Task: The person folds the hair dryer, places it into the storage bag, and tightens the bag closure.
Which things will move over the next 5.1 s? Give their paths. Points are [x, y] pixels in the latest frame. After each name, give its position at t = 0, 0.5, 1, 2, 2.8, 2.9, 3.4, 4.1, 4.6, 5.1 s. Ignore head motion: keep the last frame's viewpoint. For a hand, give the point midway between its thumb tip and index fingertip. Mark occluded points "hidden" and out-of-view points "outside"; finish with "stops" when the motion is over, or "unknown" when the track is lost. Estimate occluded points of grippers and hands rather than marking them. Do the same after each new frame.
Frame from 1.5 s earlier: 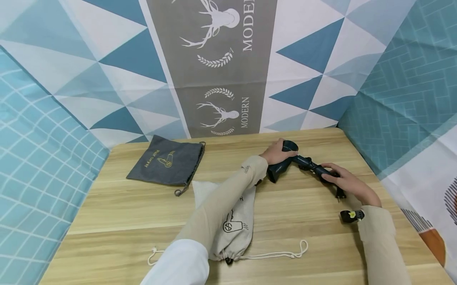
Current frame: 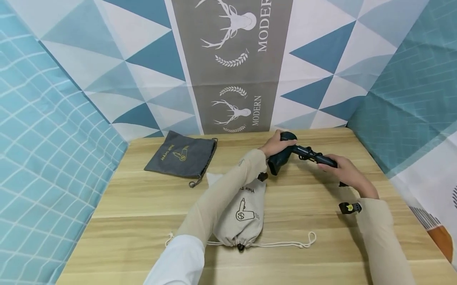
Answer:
dark teal folding hair dryer: [294, 150] [292, 148] [278, 154] [247, 176] [231, 189] [229, 191] [227, 192] [226, 194] [228, 197] [231, 199]
left hand: [287, 136] [286, 134] [271, 137] [239, 157] [213, 172] [210, 174] [208, 177] [206, 178] [205, 182] [210, 181]
right hand: [317, 162] [321, 158] [315, 162] [282, 182] [260, 199] [258, 200] [257, 198] [256, 199] [255, 200] [252, 206]

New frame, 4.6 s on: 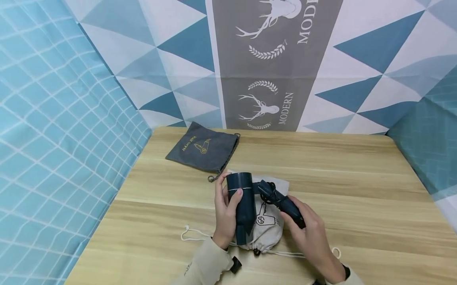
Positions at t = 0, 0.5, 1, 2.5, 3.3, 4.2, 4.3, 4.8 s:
dark teal folding hair dryer: [253, 200] [256, 203] [255, 211] [258, 216] [258, 217] [255, 209] stops
left hand: [229, 181] [236, 182] [233, 180] [233, 188] [230, 191] [230, 179] [232, 179] [219, 175]
right hand: [281, 206] [278, 212] [280, 211] [275, 214] [271, 217] [266, 221] [268, 222] [271, 221]

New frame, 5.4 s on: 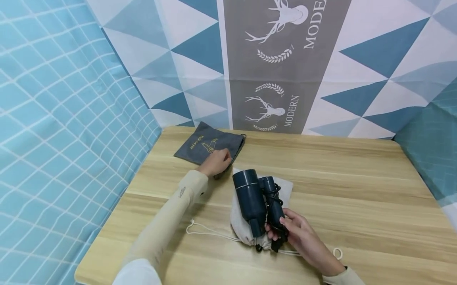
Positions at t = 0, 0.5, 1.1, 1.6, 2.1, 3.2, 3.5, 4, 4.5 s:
dark teal folding hair dryer: [259, 203] [258, 204] [257, 204] [256, 199] [255, 188] [223, 175] [221, 174] [223, 165] [232, 157]
dark gray drawstring bag: [210, 147] [209, 159] [208, 160] [205, 159] [207, 163] [190, 165] [190, 164] [195, 163] [212, 145]
left hand: [227, 160] [224, 178] [220, 179] [214, 165] [209, 152] [203, 152] [206, 150] [206, 153] [209, 155]
right hand: [273, 217] [271, 217] [271, 217] [269, 215] [269, 204] [227, 182] [227, 178] [236, 161] [245, 154]

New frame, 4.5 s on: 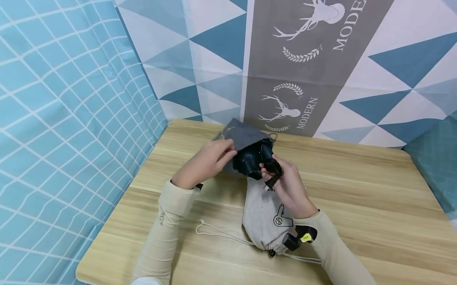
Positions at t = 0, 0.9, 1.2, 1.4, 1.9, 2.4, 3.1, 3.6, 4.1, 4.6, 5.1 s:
dark teal folding hair dryer: [252, 158] [239, 174] [240, 182] [238, 183] [235, 178] [240, 174] [246, 174] [243, 176] [241, 177] [240, 198] hidden
dark gray drawstring bag: [237, 144] [227, 173] [227, 179] [226, 181] [227, 172] [231, 168] [234, 174] [231, 167] [229, 175] [230, 172] [231, 177]
left hand: [230, 155] [233, 148] [236, 152] [237, 157] [235, 158] [234, 153] [244, 160] [255, 174] [240, 161] [245, 188] [235, 201]
right hand: [266, 156] [244, 171] [236, 182] [237, 179] [236, 174] [238, 178] [249, 178] [249, 172] [241, 181] [241, 194] [255, 195]

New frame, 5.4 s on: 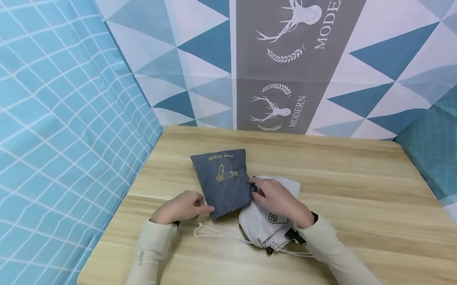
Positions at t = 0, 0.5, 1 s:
left hand: [205, 212] [207, 194] [189, 206]

